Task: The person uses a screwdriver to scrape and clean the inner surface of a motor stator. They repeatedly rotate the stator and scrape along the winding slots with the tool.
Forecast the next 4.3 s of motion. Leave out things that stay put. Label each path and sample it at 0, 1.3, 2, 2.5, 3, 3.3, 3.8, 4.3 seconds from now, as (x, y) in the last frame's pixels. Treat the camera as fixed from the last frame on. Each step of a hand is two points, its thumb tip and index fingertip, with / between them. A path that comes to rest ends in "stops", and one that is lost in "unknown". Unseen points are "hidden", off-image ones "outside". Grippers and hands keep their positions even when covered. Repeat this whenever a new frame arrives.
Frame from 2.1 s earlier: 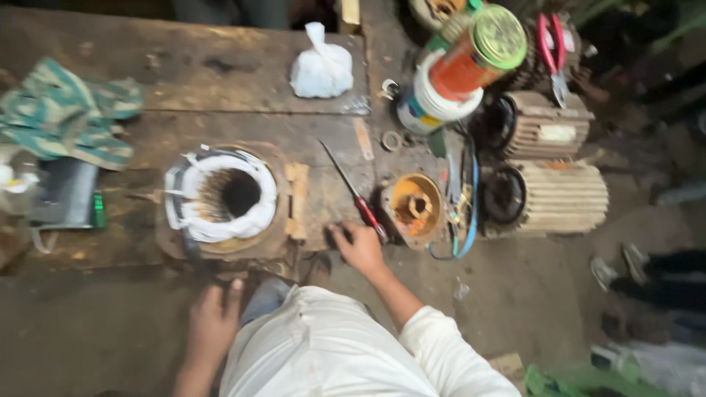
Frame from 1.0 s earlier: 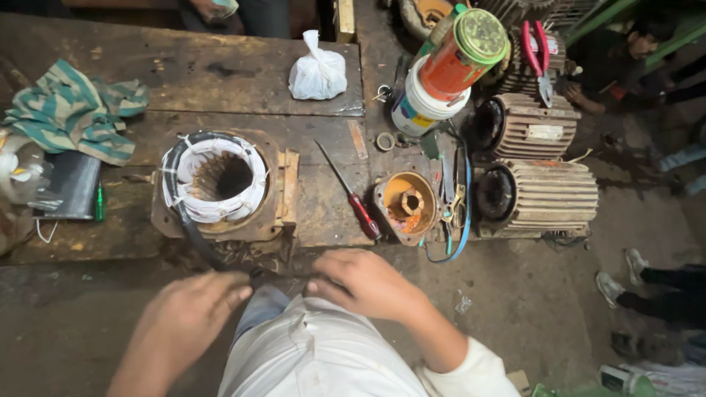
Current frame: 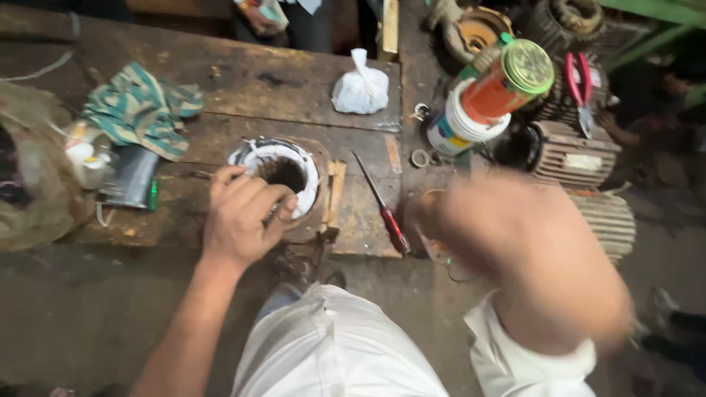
flat metal scraper with dark handle: hidden (365, 209) (322, 187) (321, 169) (322, 162) (325, 174) (326, 174) (319, 161)
left hand: (296, 198)/(287, 197) (278, 204)/(274, 191) (269, 195)/(267, 183) (274, 186)/(269, 178) (278, 188)/(271, 176) (278, 192)/(271, 179) stops
right hand: (449, 245)/(443, 223) (365, 228)/(367, 198) (313, 194)/(324, 169) (314, 173)/(315, 147) (319, 166)/(316, 140) (323, 173)/(320, 148) (322, 177)/(317, 150) (317, 168)/(314, 144)

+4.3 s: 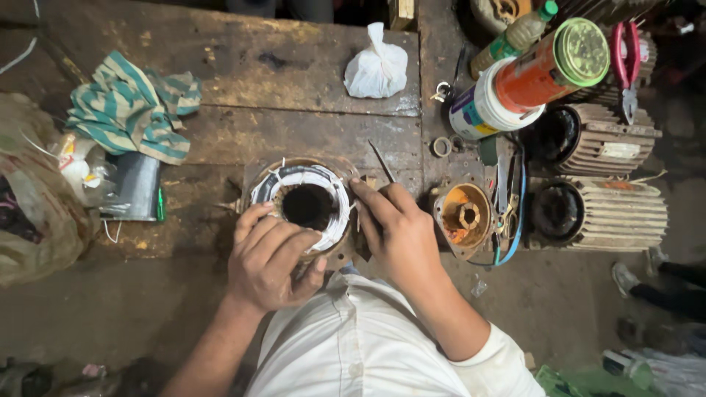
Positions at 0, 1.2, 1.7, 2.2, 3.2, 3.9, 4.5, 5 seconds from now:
flat metal scraper with dark handle: (364, 207) (368, 214) (369, 225) (368, 220) (355, 188) (347, 177) stops
right hand: (362, 214)/(358, 189) (368, 216)/(362, 188) (372, 245)/(370, 204) (370, 234)/(368, 196) (350, 190)/(345, 167) (347, 183)/(337, 162) (344, 177)/(335, 162) (352, 181)/(341, 163)

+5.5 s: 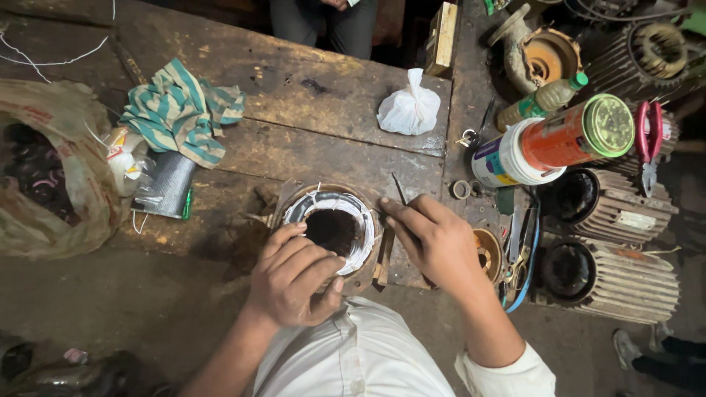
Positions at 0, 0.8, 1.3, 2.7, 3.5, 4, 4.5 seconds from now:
flat metal scraper with dark handle: (389, 217) (377, 308) (355, 340) (260, 277) (255, 269) (250, 273) (335, 315)
left hand: (340, 276)/(340, 262) (227, 269)/(223, 253) (288, 261)/(280, 215) (239, 271)/(237, 258) (230, 266)/(236, 254) (223, 258)/(228, 244) (257, 295)/(257, 282)
right hand: (389, 221)/(384, 201) (372, 321)/(377, 294) (350, 347)/(354, 321) (266, 319)/(256, 273) (268, 313)/(256, 267) (264, 319)/(250, 270) (344, 337)/(340, 318)

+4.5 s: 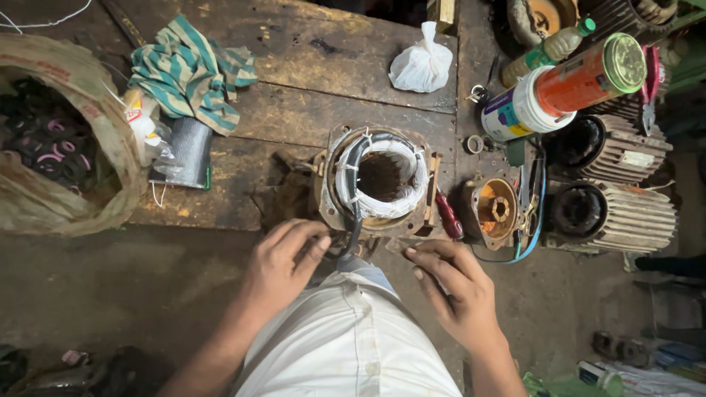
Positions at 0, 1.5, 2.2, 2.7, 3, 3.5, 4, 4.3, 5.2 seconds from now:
flat metal scraper with dark handle: (406, 253) (399, 243) (421, 237) (430, 269) (447, 249) (492, 223) (445, 190) hidden hidden
left hand: (327, 240)/(322, 230) (338, 252)/(333, 220) (336, 251)/(334, 219) (343, 256)/(336, 232) (393, 256)/(409, 225) (442, 242)/(441, 188) (445, 259)/(446, 218) (492, 241)/(493, 203) (356, 164)/(333, 136)
right hand: (416, 272)/(413, 253) (401, 259)/(396, 239) (428, 254)/(421, 234) (434, 280)/(428, 264) (451, 260)/(451, 247) (494, 228)/(494, 218) (449, 190)/(440, 178) (433, 195)/(429, 173) (422, 202)/(430, 176)

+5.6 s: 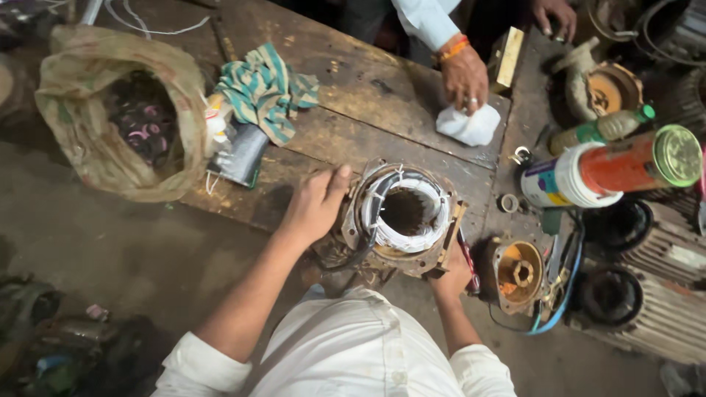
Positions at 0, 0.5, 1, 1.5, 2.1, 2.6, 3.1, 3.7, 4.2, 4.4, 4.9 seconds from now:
left hand: (347, 169)/(344, 177) (341, 180)/(335, 174) (344, 198)/(344, 190) (337, 184)/(334, 181) (339, 191)/(339, 181) (377, 200)/(378, 175) (406, 263)/(402, 236) (416, 272)/(403, 236) (416, 266)/(405, 234) (413, 273)/(400, 239) (424, 273)/(397, 241)

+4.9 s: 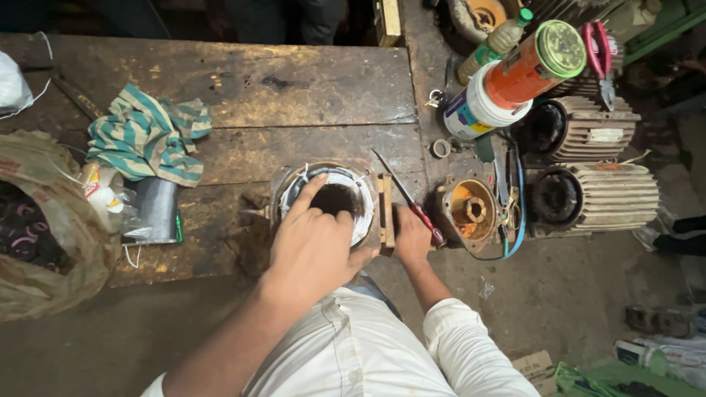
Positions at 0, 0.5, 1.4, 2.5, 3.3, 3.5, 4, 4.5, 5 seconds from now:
left hand: (373, 254)/(336, 234) (380, 240)/(343, 225) (379, 230)/(356, 223) (368, 235)/(350, 221) (364, 249)/(347, 222) (363, 249)/(347, 222) (353, 243)/(346, 222) stops
right hand: (388, 214)/(391, 197) (387, 211)/(393, 200) (387, 224)/(391, 215) (380, 236)/(390, 212) (379, 225)/(383, 211) (381, 225)/(385, 211) (378, 224)/(384, 206) stops

